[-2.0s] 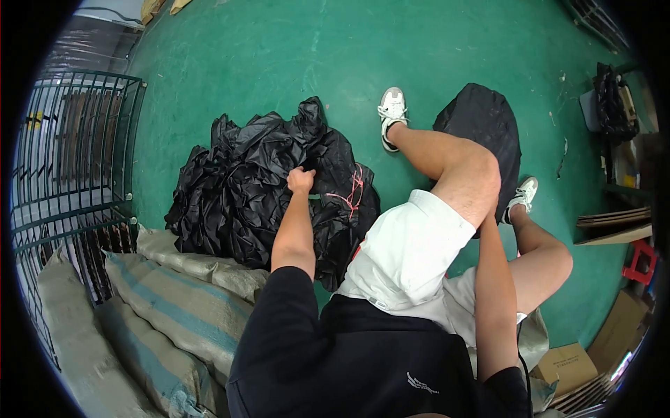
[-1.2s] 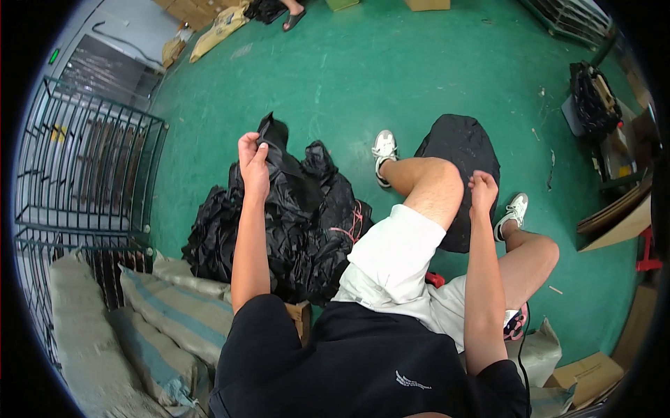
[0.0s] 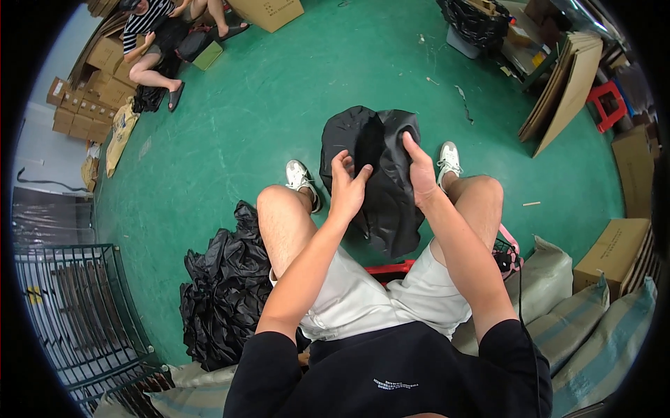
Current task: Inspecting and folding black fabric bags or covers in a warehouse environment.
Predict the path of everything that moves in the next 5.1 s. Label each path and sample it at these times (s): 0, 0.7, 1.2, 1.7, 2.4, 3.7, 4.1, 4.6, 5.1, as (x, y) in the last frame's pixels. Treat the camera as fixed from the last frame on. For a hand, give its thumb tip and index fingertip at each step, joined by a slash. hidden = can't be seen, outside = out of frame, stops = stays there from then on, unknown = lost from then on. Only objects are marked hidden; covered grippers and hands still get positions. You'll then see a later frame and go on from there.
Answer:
black fabric cover: (389, 183) (367, 158) (373, 181) (358, 190) (376, 179) (387, 163) (402, 197) (385, 190) (368, 188)
left hand: (364, 164)/(346, 154) (344, 153)/(350, 156) (336, 155)/(341, 155) (310, 149)/(321, 151) (329, 168)/(338, 160) (315, 158)/(327, 162) (359, 188)/(376, 190) (322, 161)/(353, 158) (299, 157)/(333, 149)
right hand: (408, 137)/(385, 139) (380, 153)/(403, 128) (407, 160)/(393, 145) (396, 173)/(384, 164) (410, 144)/(404, 148) (451, 121)/(435, 120) (429, 127)/(423, 132) (433, 135)/(416, 137) (416, 173)/(403, 149)

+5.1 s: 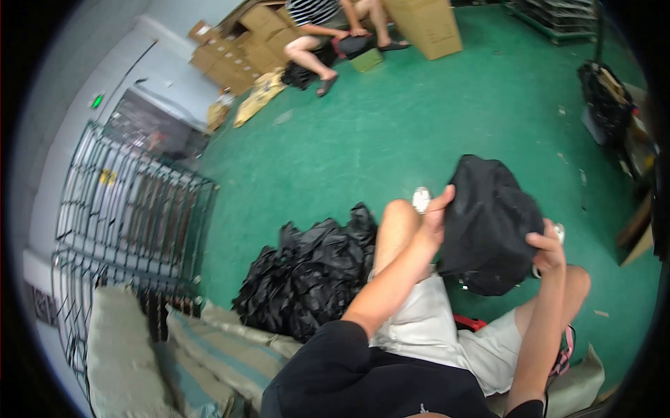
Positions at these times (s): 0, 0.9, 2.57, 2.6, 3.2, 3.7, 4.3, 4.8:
black fabric cover: (490, 235) (513, 236) (516, 212) (517, 213) (499, 103) (487, 187) (488, 217) (493, 220)
left hand: (447, 185)/(476, 190) (481, 212)/(493, 202) (469, 188)/(482, 193) (470, 189)/(483, 194) (445, 68)/(451, 73) (460, 192)/(459, 205) (456, 247)/(452, 255) (468, 243)/(461, 256)
right hand: (531, 238)/(527, 214) (568, 213)/(548, 198) (566, 201)/(563, 197) (569, 201)/(566, 198) (546, 84)/(546, 83) (518, 190)/(517, 193) (519, 250)/(519, 254) (525, 249)/(524, 254)

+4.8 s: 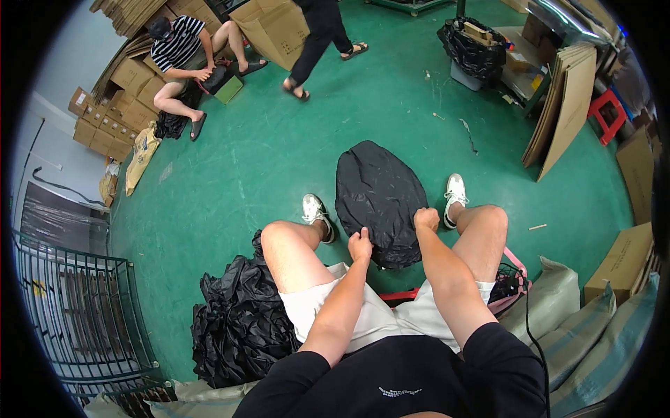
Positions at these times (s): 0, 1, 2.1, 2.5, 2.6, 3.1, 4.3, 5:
black fabric cover: (380, 196) (377, 197) (379, 202) (374, 202) (377, 202) (380, 200) (381, 212) (381, 212)
black fabric cover: hidden hidden hidden hidden hidden hidden (312, 336) (292, 277)
left hand: (365, 227)/(365, 241) (361, 235)/(361, 245) (380, 174)/(361, 157) (410, 196)/(391, 174) (398, 209)/(383, 188) (407, 278)/(399, 249) (320, 344)/(313, 347) (262, 323)/(263, 325)
right hand: (423, 208)/(425, 212) (417, 215)/(419, 215) (411, 222)/(412, 226) (419, 218)/(419, 225) (422, 219)/(422, 225) (394, 234)/(392, 222) (401, 235)/(407, 233) (393, 239)/(395, 233)

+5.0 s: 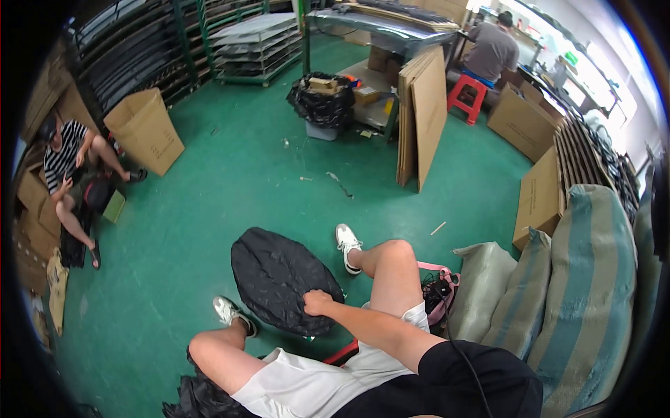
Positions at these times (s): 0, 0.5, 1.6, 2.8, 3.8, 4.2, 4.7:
black fabric cover: (237, 376) (168, 284) (273, 230) (247, 264) (281, 262) (282, 251) (283, 251)
left hand: outside (168, 322)/(162, 316) (251, 272)/(247, 264) (226, 267)/(237, 247) (273, 259)/(270, 245) (265, 256)/(255, 248) (246, 250)/(248, 243)
right hand: (309, 307)/(309, 301) (252, 311)/(252, 308) (286, 215)/(282, 214) (272, 258)/(271, 241) (280, 235)/(275, 233) (288, 226)/(281, 223) (299, 221)/(294, 219)

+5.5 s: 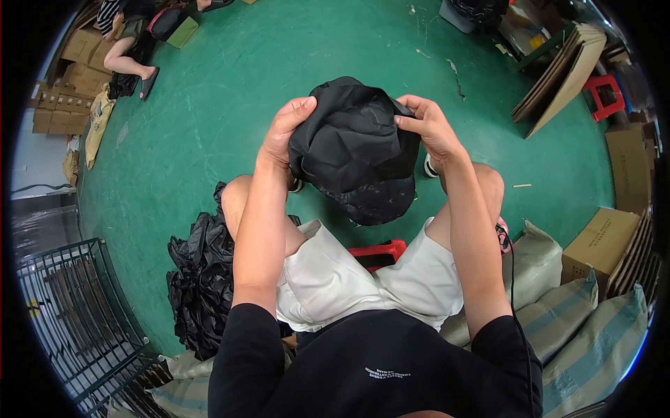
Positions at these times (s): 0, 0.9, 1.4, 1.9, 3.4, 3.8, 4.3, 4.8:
black fabric cover: (353, 138) (353, 131) (359, 152) (376, 130) (375, 113) (398, 117) (378, 111) (372, 110)
left hand: (309, 94)/(331, 103) (290, 104)/(315, 101) (339, 132)/(349, 127) (332, 121)/(329, 129) (296, 102)/(330, 86) (351, 126)/(357, 109) (324, 93)/(344, 91) (321, 112)/(315, 107)
right hand: (395, 113)/(393, 110) (413, 103)/(415, 109) (403, 120)/(386, 111) (437, 90)/(422, 84) (461, 83)/(450, 71) (464, 84)/(457, 75) (435, 83)/(424, 80) (426, 82)/(418, 80)

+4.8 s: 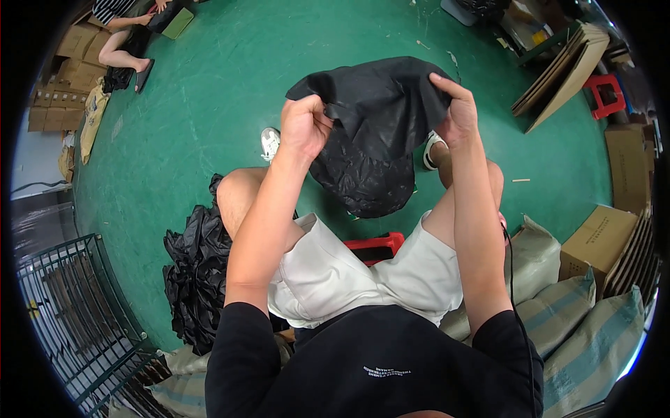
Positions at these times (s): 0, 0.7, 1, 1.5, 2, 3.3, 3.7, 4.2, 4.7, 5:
black fabric cover: (375, 102) (322, 26) (346, 101) (348, 124) (350, 130) (359, 143) stops
left hand: (322, 104)/(315, 99) (271, 18)/(278, 14) (306, 105)/(309, 108) (322, 166)/(326, 174) (313, 172)/(323, 179) (360, 82)/(342, 75) (357, 111)/(342, 92) (376, 188)/(357, 167) (355, 168)/(353, 160) (332, 111)/(315, 96)
right hand: (431, 75)/(423, 73) (381, 5)/(377, 4) (383, 88)/(386, 92) (397, 146)/(398, 152) (385, 149)/(388, 154) (398, 164)/(400, 170) (398, 162)/(400, 169) (375, 150)/(383, 129) (367, 172)/(382, 148) (368, 174)/(382, 151)

